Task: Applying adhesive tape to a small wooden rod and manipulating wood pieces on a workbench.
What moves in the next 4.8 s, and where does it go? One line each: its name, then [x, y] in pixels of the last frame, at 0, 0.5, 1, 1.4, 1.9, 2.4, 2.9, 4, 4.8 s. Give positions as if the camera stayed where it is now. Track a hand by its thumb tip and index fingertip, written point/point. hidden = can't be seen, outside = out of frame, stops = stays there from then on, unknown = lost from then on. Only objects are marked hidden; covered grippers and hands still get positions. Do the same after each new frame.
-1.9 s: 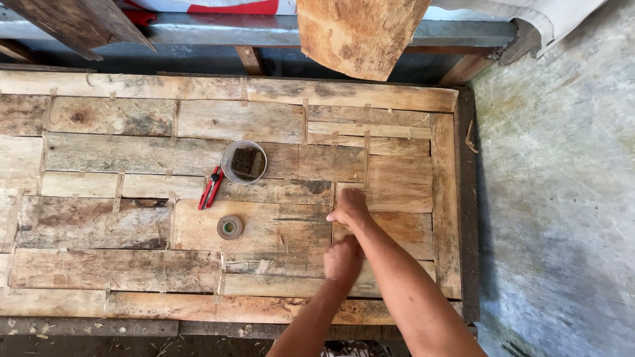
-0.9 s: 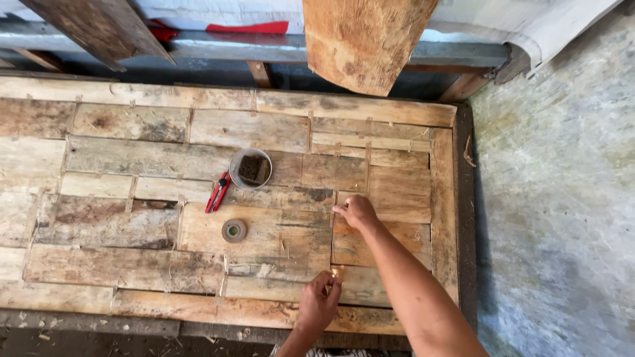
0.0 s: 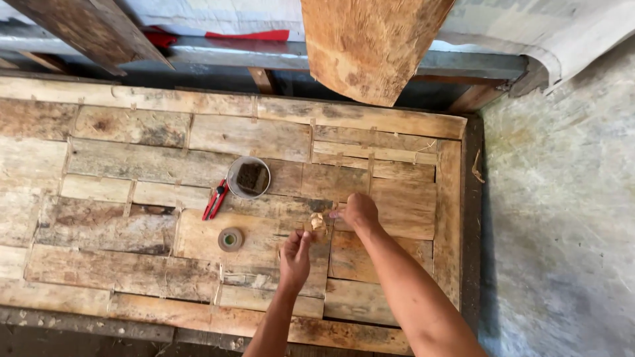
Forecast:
curled strip of brown paper tape: [317, 222] [308, 238] [304, 234] [303, 231] [304, 223] [307, 234] [299, 241] [288, 267] [294, 274]
left hand: [307, 234]/[315, 239] [299, 240]/[306, 243] [296, 235]/[304, 237] [297, 231]/[305, 235] [300, 232]/[305, 237] [300, 236]/[307, 239] [292, 241]/[300, 245] [282, 266]/[289, 269] [284, 271]/[292, 275]
right hand: [329, 218]/[355, 213] [330, 210]/[354, 212] [329, 205]/[348, 213] [331, 206]/[346, 217] [332, 195]/[346, 212] [329, 216]/[353, 222] [331, 227]/[349, 224] [336, 272]/[343, 271] [343, 272]/[348, 266]

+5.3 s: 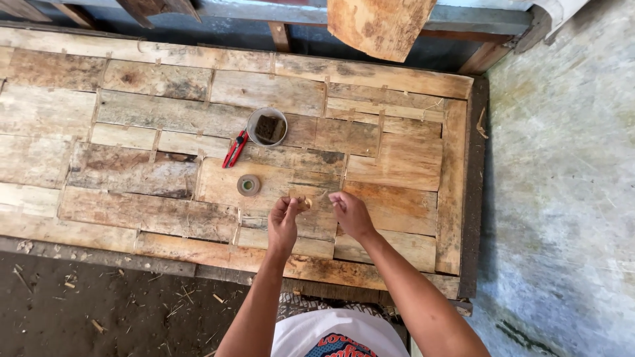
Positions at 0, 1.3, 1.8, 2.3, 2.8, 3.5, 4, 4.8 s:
curled strip of brown paper tape: [306, 202] [297, 211] [299, 210] [300, 209] [300, 209] [299, 210] [297, 209] [294, 210]
left hand: [294, 199]/[301, 202] [305, 260]/[295, 216] [302, 250]/[295, 221] stops
right hand: [334, 204]/[334, 200] [329, 254]/[335, 250] [332, 253]/[340, 250] [333, 251]/[338, 252] [333, 249]/[340, 251] [336, 224]/[340, 226] [336, 225]/[341, 225] [320, 267]/[334, 263]

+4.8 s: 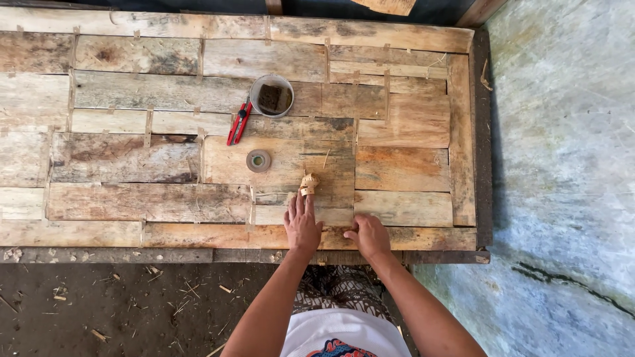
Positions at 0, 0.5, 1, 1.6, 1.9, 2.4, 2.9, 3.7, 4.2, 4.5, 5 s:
curled strip of brown paper tape: [309, 184] [311, 185] [310, 184] [311, 185] [316, 192] [346, 203] [361, 199] [308, 194] [200, 141] [207, 142] [207, 144]
left hand: [322, 225]/[306, 194] [326, 230]/[309, 194] [326, 228]/[310, 194] [327, 232]/[309, 195] [335, 231]/[320, 203] [352, 218]/[348, 203] [368, 212]/[363, 199] [299, 181]/[297, 183] [203, 147]/[187, 146] [211, 151]/[203, 148] [270, 181]/[267, 180]
right hand: [344, 237]/[357, 231] [346, 240]/[354, 229] [349, 244]/[357, 227] [349, 232]/[358, 225] [351, 219]/[356, 213] [355, 206]/[352, 200] [367, 203]/[365, 198] [302, 174]/[299, 174] [223, 129]/[233, 105] [215, 130]/[228, 116] [239, 129]/[237, 98]

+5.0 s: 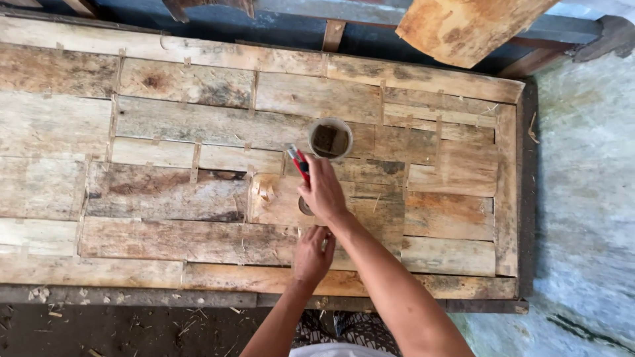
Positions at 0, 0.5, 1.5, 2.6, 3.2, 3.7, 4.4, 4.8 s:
red utility knife: [302, 167] [421, 211] [402, 250] [402, 268] [410, 262] [403, 249] [409, 245] [396, 219]
left hand: [330, 237]/[327, 236] [382, 248]/[385, 223] [377, 252]/[371, 223] [375, 281]/[374, 226] [383, 260]/[372, 228] [387, 260]/[361, 225] [364, 256]/[336, 238] [363, 256]/[335, 238]
right hand: [304, 182]/[308, 153] [422, 220]/[428, 216] [394, 267]/[411, 256] [392, 284]/[411, 272] [404, 270]/[416, 266] [396, 258]/[413, 257] [400, 252]/[412, 256] [382, 231]/[403, 227]

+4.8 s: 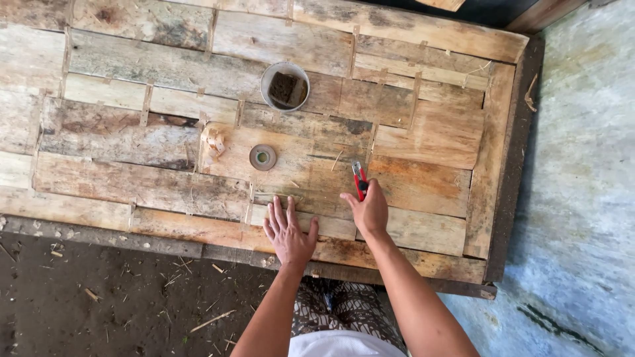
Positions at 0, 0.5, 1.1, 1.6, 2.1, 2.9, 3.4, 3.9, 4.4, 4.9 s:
red utility knife: [360, 182] [365, 178] [359, 202] [359, 196] [356, 198] [307, 177] [312, 171] stops
left hand: [315, 218]/[288, 197] [319, 216]/[293, 192] [326, 222]/[292, 198] [325, 215]/[290, 189] [329, 220]/[292, 192] [326, 224]/[293, 193] [316, 217]/[292, 191] [322, 218]/[294, 194] [324, 217]/[294, 192] [324, 214]/[294, 191]
right hand: [338, 194]/[363, 191] [350, 195]/[365, 190] [347, 223]/[368, 207] [344, 221]/[364, 205] [342, 223]/[363, 205] [301, 185]/[302, 175] [305, 181]/[316, 159] [350, 208]/[365, 186] [357, 217]/[383, 195] [359, 213]/[383, 192]

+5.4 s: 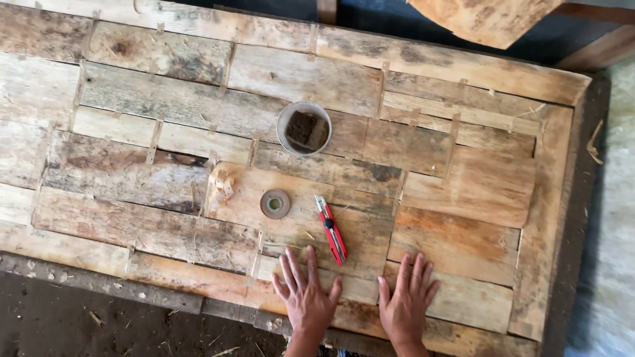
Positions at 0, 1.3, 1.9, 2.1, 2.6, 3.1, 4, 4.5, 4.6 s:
curled strip of brown paper tape: [222, 184] [222, 184] [222, 184] [218, 176] [239, 201] [278, 213] [295, 178] [297, 182] [298, 187]
left hand: [339, 277]/[306, 247] [317, 284]/[295, 255] [231, 209]/[207, 200] [226, 201]/[206, 195] [222, 209]/[223, 207] [268, 223]/[271, 220] [264, 177]/[269, 170] [265, 185]/[271, 164] [268, 192]/[283, 168]
right hand: [380, 278]/[411, 255] [380, 280]/[402, 260] [414, 278]/[416, 277] [423, 289]/[426, 287] [334, 262]/[340, 249] [315, 197]/[315, 192] [305, 196]/[307, 188] [315, 183]/[311, 187] [308, 191]/[306, 194]

